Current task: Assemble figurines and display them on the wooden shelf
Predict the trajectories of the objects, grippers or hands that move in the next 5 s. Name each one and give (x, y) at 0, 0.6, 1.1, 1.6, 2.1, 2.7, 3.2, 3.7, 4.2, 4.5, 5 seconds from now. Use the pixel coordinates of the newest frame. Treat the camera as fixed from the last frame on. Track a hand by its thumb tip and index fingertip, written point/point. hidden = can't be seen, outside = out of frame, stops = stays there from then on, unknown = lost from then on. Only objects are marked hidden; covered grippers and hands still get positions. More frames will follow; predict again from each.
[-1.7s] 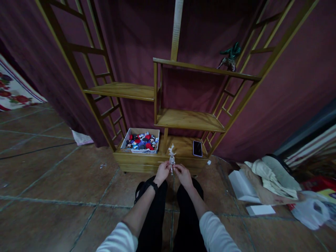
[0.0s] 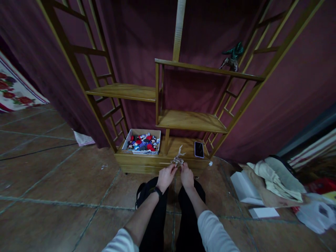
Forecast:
silver deer figurine: (178, 160) (174, 161) (174, 163) (177, 164) (178, 165) (177, 164) (174, 164) (171, 162) (173, 164) stops
left hand: (176, 170)/(176, 167) (172, 172)/(172, 168) (170, 173)/(170, 172) (168, 174)/(171, 170) (169, 174)/(172, 170) (168, 174)/(171, 171) (172, 169)/(170, 168) (172, 169)/(173, 166) (177, 169)/(176, 168) stops
right hand: (182, 166)/(181, 167) (179, 169)/(177, 168) (178, 171)/(176, 171) (179, 174)/(176, 173) (180, 172)/(178, 171) (179, 173)/(177, 171) (175, 175)/(174, 174) (177, 172)/(176, 172) (176, 173)/(173, 172) (177, 172)/(174, 171) (179, 172)/(176, 171)

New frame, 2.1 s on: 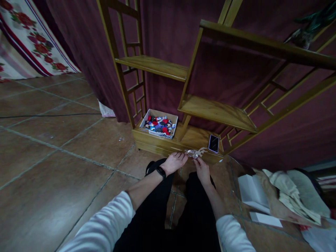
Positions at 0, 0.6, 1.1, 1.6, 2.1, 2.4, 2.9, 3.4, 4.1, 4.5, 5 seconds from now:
silver deer figurine: (193, 153) (193, 153) (190, 151) (187, 149) (189, 151) (190, 151) (190, 151) (189, 149) (192, 150) stops
left hand: (184, 160)/(187, 157) (183, 159)/(186, 158) (187, 155)/(185, 155) (186, 155)/(188, 154) (192, 157)/(191, 155) (193, 157)/(191, 157) (192, 156)/(191, 156) (191, 154)/(187, 155) (190, 156)/(190, 155) (189, 155)/(189, 154) (188, 152)/(187, 154)

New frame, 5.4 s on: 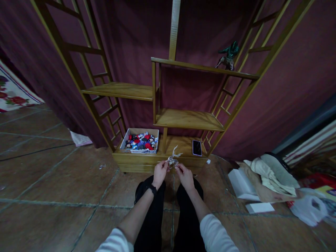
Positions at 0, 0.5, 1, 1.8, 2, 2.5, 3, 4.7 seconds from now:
right hand: (177, 169)/(175, 167) (181, 166)/(179, 164) (178, 168)/(175, 166) (173, 172)/(171, 173) (172, 173)/(170, 174) (175, 170)/(173, 172) (177, 169)/(175, 170) (192, 174)/(189, 164)

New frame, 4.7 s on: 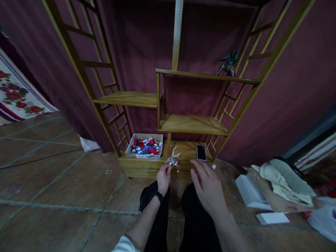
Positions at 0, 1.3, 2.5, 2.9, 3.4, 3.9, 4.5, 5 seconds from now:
silver deer figurine: (172, 161) (183, 170) (178, 164) stops
left hand: (170, 168)/(170, 166) (174, 176)/(177, 171) (173, 170)/(174, 168) (172, 168)/(173, 167) (175, 169)/(176, 170) stops
right hand: (196, 179)/(193, 169) (181, 173)/(180, 172) (179, 172)/(178, 174) (180, 170)/(177, 172) (178, 173)/(176, 171) (179, 172)/(177, 172) (181, 170)/(179, 169) (181, 170)/(180, 170)

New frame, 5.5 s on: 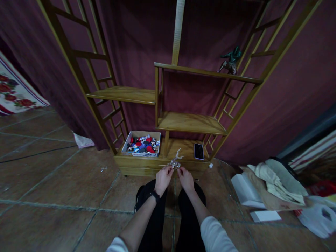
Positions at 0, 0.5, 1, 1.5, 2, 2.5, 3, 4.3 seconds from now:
left hand: (173, 171)/(173, 168) (174, 172)/(175, 167) (172, 176)/(175, 171) (172, 177)/(176, 171) (171, 178)/(176, 171) (169, 170)/(169, 169) (168, 170)/(169, 169) (172, 168)/(172, 168)

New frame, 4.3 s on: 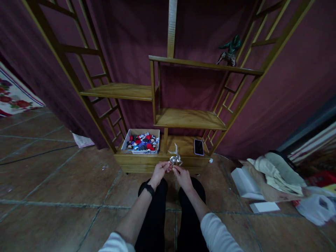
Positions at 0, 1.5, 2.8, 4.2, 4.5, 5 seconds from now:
left hand: (171, 164)/(172, 165) (174, 167)/(176, 168) (171, 167)/(170, 166) (170, 167)/(171, 164) (171, 168)/(170, 165) (170, 172)/(171, 169)

